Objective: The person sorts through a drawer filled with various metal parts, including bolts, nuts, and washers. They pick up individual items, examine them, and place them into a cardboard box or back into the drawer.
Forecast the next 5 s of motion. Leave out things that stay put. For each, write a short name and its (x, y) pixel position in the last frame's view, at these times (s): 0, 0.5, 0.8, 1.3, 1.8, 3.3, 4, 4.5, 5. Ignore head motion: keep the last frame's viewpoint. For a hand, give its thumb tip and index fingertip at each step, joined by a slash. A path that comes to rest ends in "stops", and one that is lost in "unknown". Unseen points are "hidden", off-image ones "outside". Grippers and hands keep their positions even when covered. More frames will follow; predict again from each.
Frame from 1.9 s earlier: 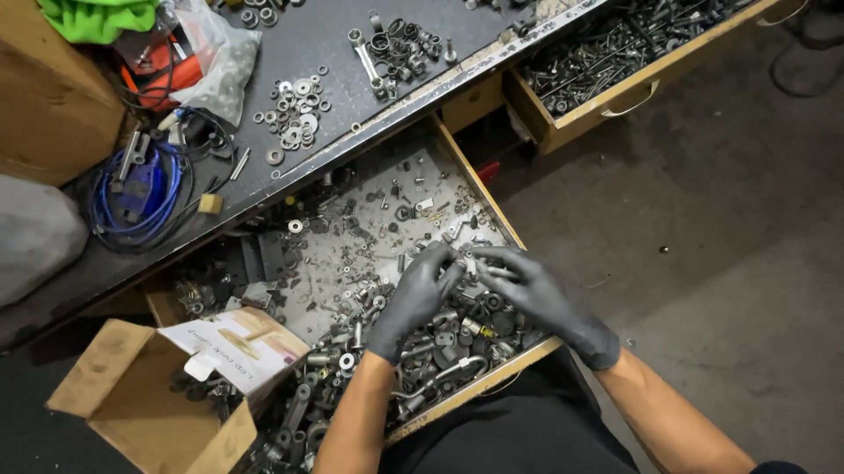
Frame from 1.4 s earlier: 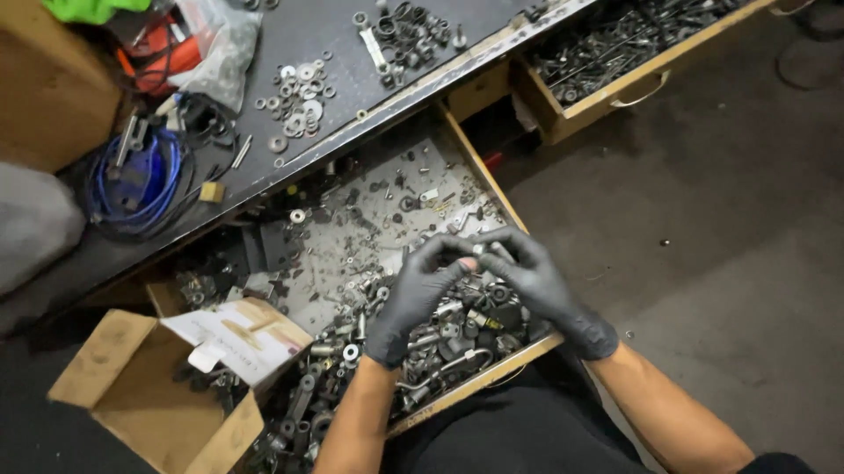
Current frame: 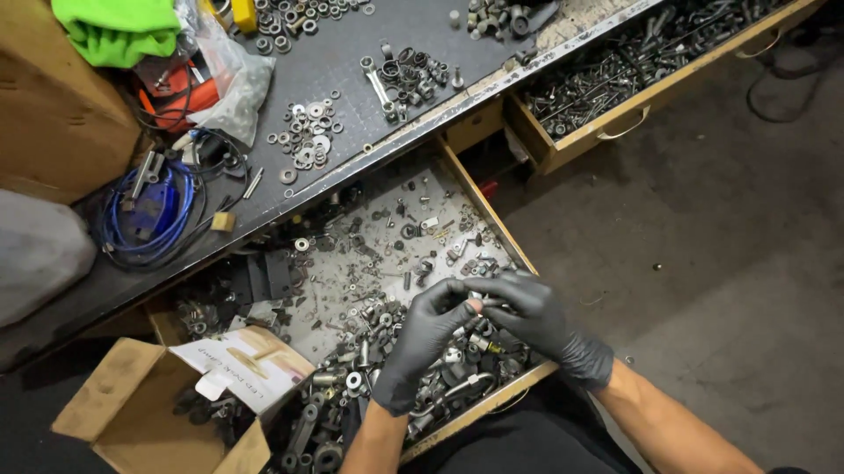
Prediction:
long dark steel bolt: (491, 302) (481, 299) (481, 297) (515, 277) (579, 245) (641, 63) outside outside (580, 65)
shiny silver hex nut: (473, 298) (458, 292) (458, 291) (491, 267) (559, 230) (627, 49) outside outside hidden
left hand: (489, 300)/(487, 292) (462, 291)/(476, 304) (458, 291)/(473, 291) (482, 266)/(492, 248) (522, 257)/(517, 273) (528, 240)/(537, 243) (503, 242)/(515, 242) (507, 246)/(514, 246) (498, 252)/(506, 249)
right hand: (474, 304)/(467, 283) (463, 305)/(455, 283) (465, 304)/(461, 279) (501, 284)/(498, 261) (558, 239)/(559, 222) (611, 63)/(623, 35) outside outside outside

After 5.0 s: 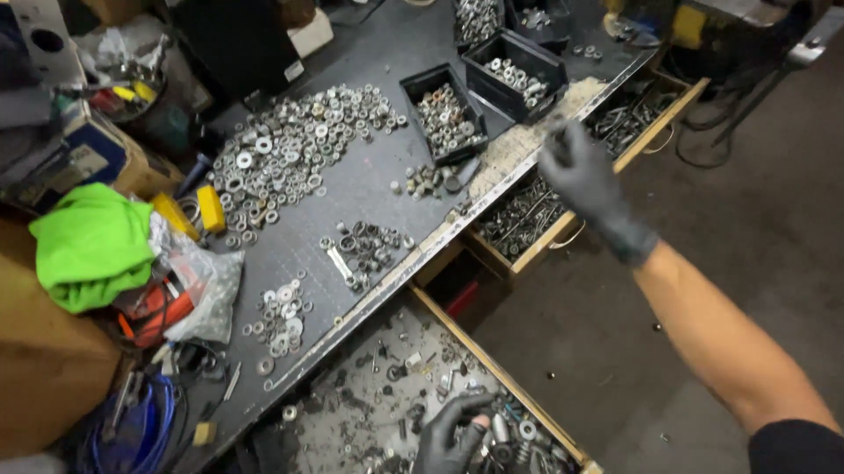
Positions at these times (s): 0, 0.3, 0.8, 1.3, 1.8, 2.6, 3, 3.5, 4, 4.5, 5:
long dark steel bolt: (507, 239) (470, 324) (416, 451) outside (404, 469) outside outside outside outside outside (400, 472)
left hand: (483, 414)/(492, 398) (477, 463)/(476, 434) outside outside outside/(405, 466) outside outside/(357, 465) outside outside outside/(381, 468) outside/(404, 467)
right hand: (542, 150)/(541, 140) (472, 345)/(472, 336) outside/(408, 460) outside outside/(403, 446) (428, 404)/(416, 396) (422, 418)/(410, 407) outside/(395, 472) (426, 463)/outside (446, 402)/(439, 449) (417, 444)/(404, 431)

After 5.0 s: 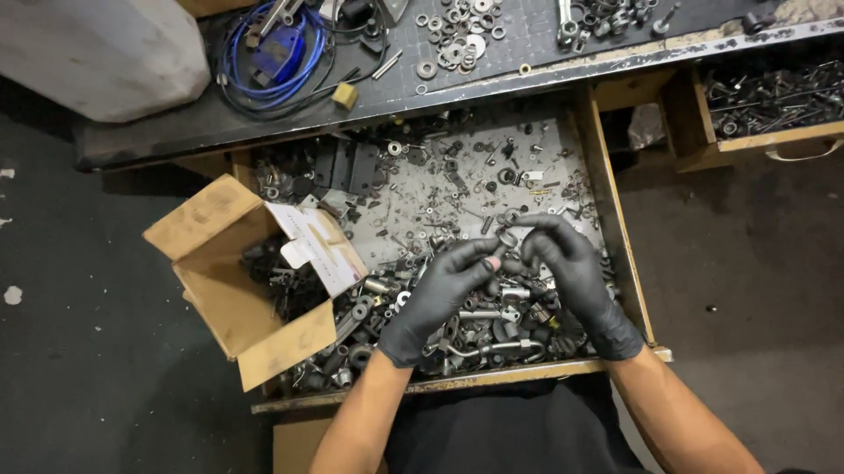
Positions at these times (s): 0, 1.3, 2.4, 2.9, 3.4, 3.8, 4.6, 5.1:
long dark steel bolt: (502, 246) (626, 164) outside stops
left hand: (497, 262)/(505, 246) (590, 229)/(555, 156) (514, 228)/(515, 196) (516, 244)/(498, 203) (488, 188)/(467, 146) (494, 172)/(474, 133) (408, 171)/(405, 157) (524, 166)/(529, 143)
right hand: (534, 233)/(520, 219) (623, 176)/(633, 173) (623, 155)/(630, 128) (548, 180)/(546, 160) (568, 156)/(562, 147) (575, 151)/(565, 145) (574, 148)/(566, 143) (602, 133)/(583, 130)

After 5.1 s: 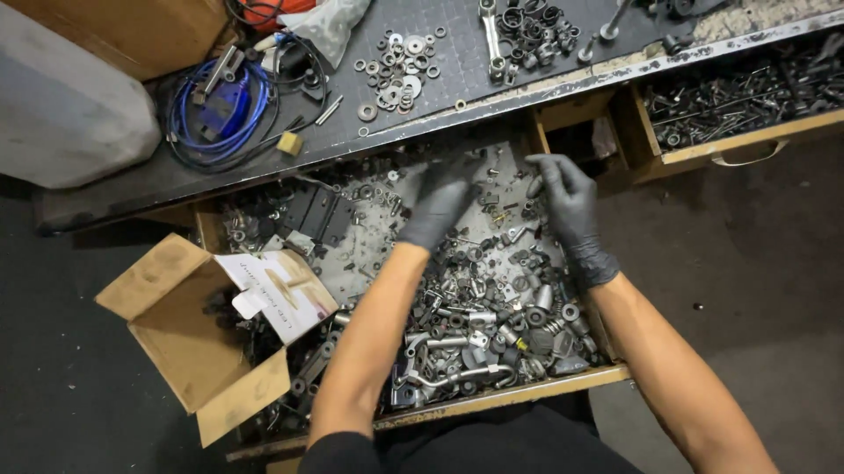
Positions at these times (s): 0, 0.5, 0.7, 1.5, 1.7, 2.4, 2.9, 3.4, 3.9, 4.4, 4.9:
long dark steel bolt: (615, 22) (615, 22) (615, 22) (615, 22) (615, 22) (615, 22) (615, 22) (615, 22) (613, 31) (518, 248) (499, 275)
grey steel hex nut: hidden hidden hidden hidden hidden (479, 283) (484, 328) (478, 278) (475, 229) (478, 243) (476, 273)
left hand: (481, 193)/(484, 171) (432, 164)/(427, 172) (450, 203)/(427, 163) (440, 235)/(432, 222) (430, 205)/(422, 186) (484, 295)/(476, 262) (490, 346)/(469, 309) (476, 282)/(471, 262) (472, 243)/(468, 219) (480, 253)/(475, 220) (486, 284)/(480, 254)
right hand: (543, 161)/(526, 159) (551, 158)/(529, 161) (552, 158)/(530, 161) (542, 158)/(525, 161) (544, 157)/(526, 160) (498, 261)/(499, 222) (486, 344)/(481, 310) (515, 256)/(521, 233) (618, 7)/(623, 2) (510, 262)/(516, 234) (512, 282)/(506, 269)

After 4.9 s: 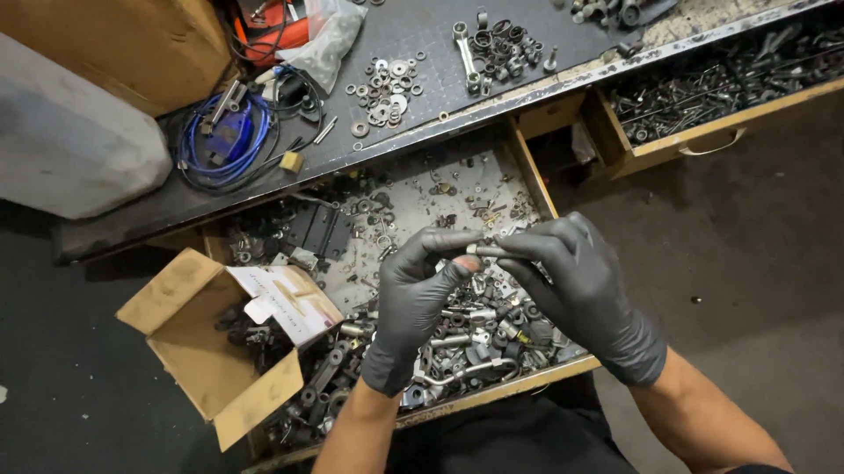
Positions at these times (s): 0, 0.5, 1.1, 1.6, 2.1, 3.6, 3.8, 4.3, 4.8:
long dark steel bolt: (493, 252) (503, 259) (511, 263) (487, 287) (501, 283) (564, 51) stops
grey steel hex nut: (472, 250) (478, 260) (476, 265) (471, 287) hidden hidden hidden hidden hidden
left hand: (481, 259)/(474, 234) (489, 273)/(483, 250) (486, 275)/(480, 254) (477, 298)/(476, 278) (492, 266)/(494, 276) (480, 317)/(479, 279) (482, 304)/(481, 262) (489, 276)/(477, 232) (488, 278)/(478, 237)
right hand: (506, 257)/(498, 243) (496, 265)/(495, 248) (491, 268)/(494, 252) (491, 293)/(489, 293) (496, 290)/(498, 284) (564, 49)/(587, 25) (581, 46)/(604, 26) (600, 130)/(599, 110) (800, 150)/(792, 141)

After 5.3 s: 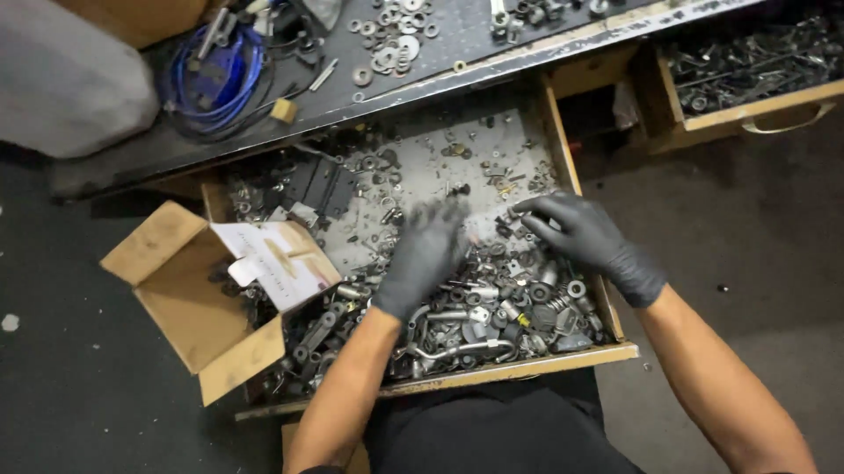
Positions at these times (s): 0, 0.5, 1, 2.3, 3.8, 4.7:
steel flange nut: hidden hidden hidden hidden (517, 147) (506, 237)
left hand: (470, 243)/(468, 209) (424, 159)/(414, 138) (432, 155)/(424, 135) (533, 126)/(526, 122) (523, 163)/(522, 138) (515, 251)/(514, 216)
right hand: (522, 220)/(516, 209) (525, 216)/(522, 208) (524, 212)/(518, 203) (532, 206)/(524, 200) stops

